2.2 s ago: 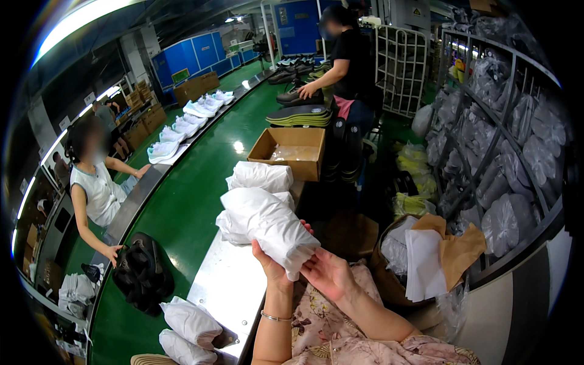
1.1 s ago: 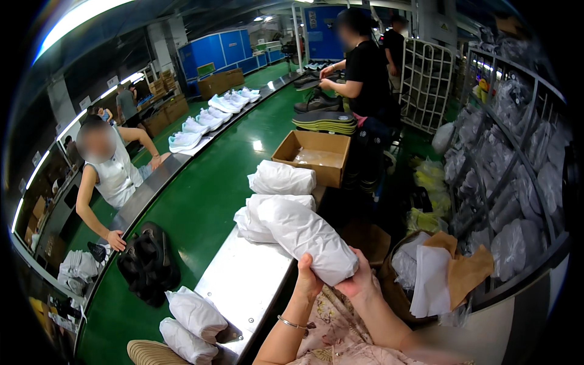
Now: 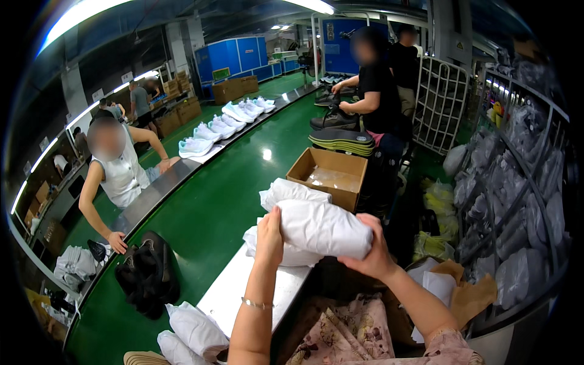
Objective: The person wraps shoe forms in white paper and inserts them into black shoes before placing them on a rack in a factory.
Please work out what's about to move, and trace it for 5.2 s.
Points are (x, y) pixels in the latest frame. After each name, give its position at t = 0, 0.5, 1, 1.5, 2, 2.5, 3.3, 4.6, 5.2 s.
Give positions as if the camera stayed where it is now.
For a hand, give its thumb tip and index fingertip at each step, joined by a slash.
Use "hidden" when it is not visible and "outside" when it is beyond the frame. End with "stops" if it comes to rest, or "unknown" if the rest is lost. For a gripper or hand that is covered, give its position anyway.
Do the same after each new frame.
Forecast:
white paper-wrapped bundle of shoe forms: (324, 229) (303, 199) (303, 205) (316, 204) stops
left hand: (275, 205)/(289, 214) (271, 173)/(272, 179) (279, 181)/(280, 186) (328, 140)/(326, 132) (435, 233)/(437, 225) (401, 306)/(404, 300) (399, 313)/(398, 311) (388, 345)/(383, 344) (390, 345)/(383, 345)
right hand: (343, 258)/(363, 220) (314, 208)/(332, 184) (316, 224)/(336, 202) (463, 337)/(470, 331) outside outside outside outside outside

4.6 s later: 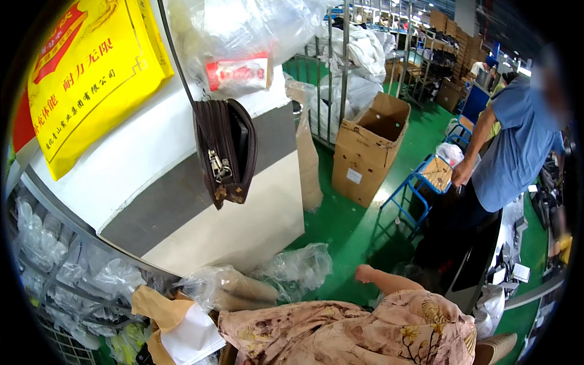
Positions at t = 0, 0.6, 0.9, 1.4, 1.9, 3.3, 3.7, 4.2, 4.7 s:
clear plastic bag of cardboard forms: (224, 287) (224, 287) (224, 287) (224, 287) (224, 287) (224, 287) (224, 287) (211, 280) (218, 308)
left hand: (249, 347)/(253, 351) (248, 345)/(253, 349) (248, 346)/(253, 349) (248, 352)/(253, 354) (248, 361)/(254, 363) outside outside outside (234, 311)/(234, 320)
right hand: (355, 278)/(358, 281) (342, 278)/(345, 279) (346, 278)/(349, 279) (344, 279)/(348, 280) (345, 280)/(347, 280) (280, 285)/(278, 281) (228, 296)/(212, 290) (223, 274)/(219, 273) (248, 309)/(246, 308)

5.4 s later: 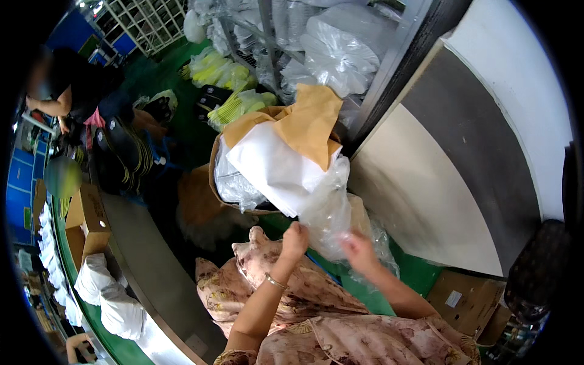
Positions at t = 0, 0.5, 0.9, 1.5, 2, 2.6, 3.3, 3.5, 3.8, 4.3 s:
clear plastic bag of cardboard forms: (330, 212) (321, 217) (307, 214) (315, 191) (344, 163) (344, 182) (349, 184) (342, 199) (345, 202) (358, 208)
left hand: (305, 224)/(302, 227) (281, 226)/(285, 224) (271, 226)/(276, 219) (271, 194)/(292, 195) (313, 163)/(295, 148) (369, 219)/(375, 195) (339, 227)/(337, 226) (338, 231)/(336, 231) (351, 238)/(344, 237) (308, 236)/(305, 236)
right hand: (341, 243)/(337, 237) (351, 235)/(350, 229) (337, 212)/(336, 206) (363, 207)/(366, 191) (386, 190)/(382, 187) (405, 188)/(395, 196) (354, 228)/(356, 222) (354, 240)/(358, 238) (355, 223)/(359, 224) (413, 229)/(414, 229)

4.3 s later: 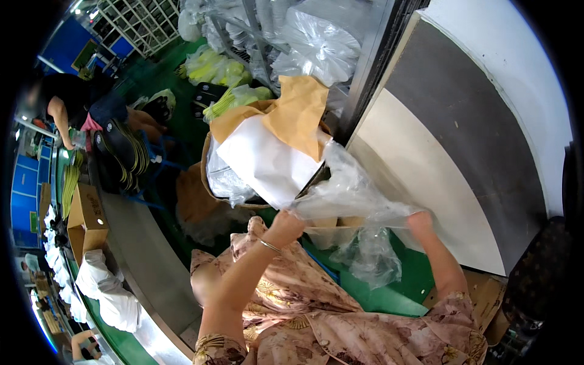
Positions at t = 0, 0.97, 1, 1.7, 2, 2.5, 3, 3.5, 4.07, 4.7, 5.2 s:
clear plastic bag of cardboard forms: (351, 201) (374, 209) (371, 204) (356, 203) (361, 212) (355, 211) (362, 216) (343, 209) (358, 196) (345, 172) hidden
left hand: (299, 230)/(296, 230) (334, 222)/(333, 211) (333, 222)/(332, 210) (350, 224)/(347, 222) (340, 242)/(337, 243) (304, 233)/(302, 232) (293, 227)/(292, 226) (294, 233)/(296, 226) (316, 207)/(321, 188) (226, 223)/(212, 192) (137, 294)/(117, 288)
right hand: (412, 221)/(413, 222) (344, 217)/(337, 214) (342, 216)/(335, 214) (349, 224)/(344, 221) (342, 238)/(345, 236) (392, 233)/(392, 230) (399, 243)/(400, 240) (356, 189)/(354, 181) (389, 149)/(390, 149) (366, 137)/(366, 125) (143, 185)/(140, 185)

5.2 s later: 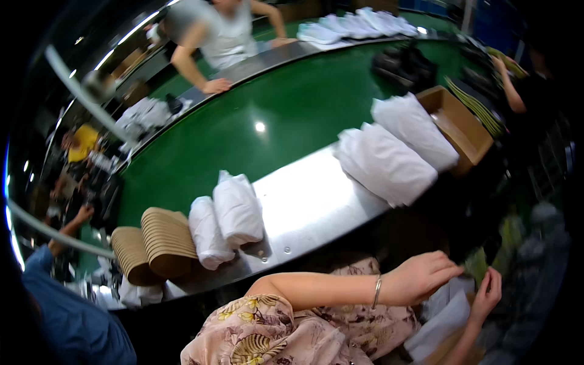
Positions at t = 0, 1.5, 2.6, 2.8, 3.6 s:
brown cardboard shoe form: hidden (144, 267) (144, 267) (141, 266) (179, 305)
left hand: (441, 285)/(459, 268) (148, 252)/(140, 239) (173, 244)/(171, 230) (170, 246)/(167, 233) (173, 269)/(173, 234)
right hand: (489, 276)/(489, 271) (191, 254)/(179, 246) (188, 245)/(182, 243) (188, 260)/(183, 258) (252, 245)/(233, 230)

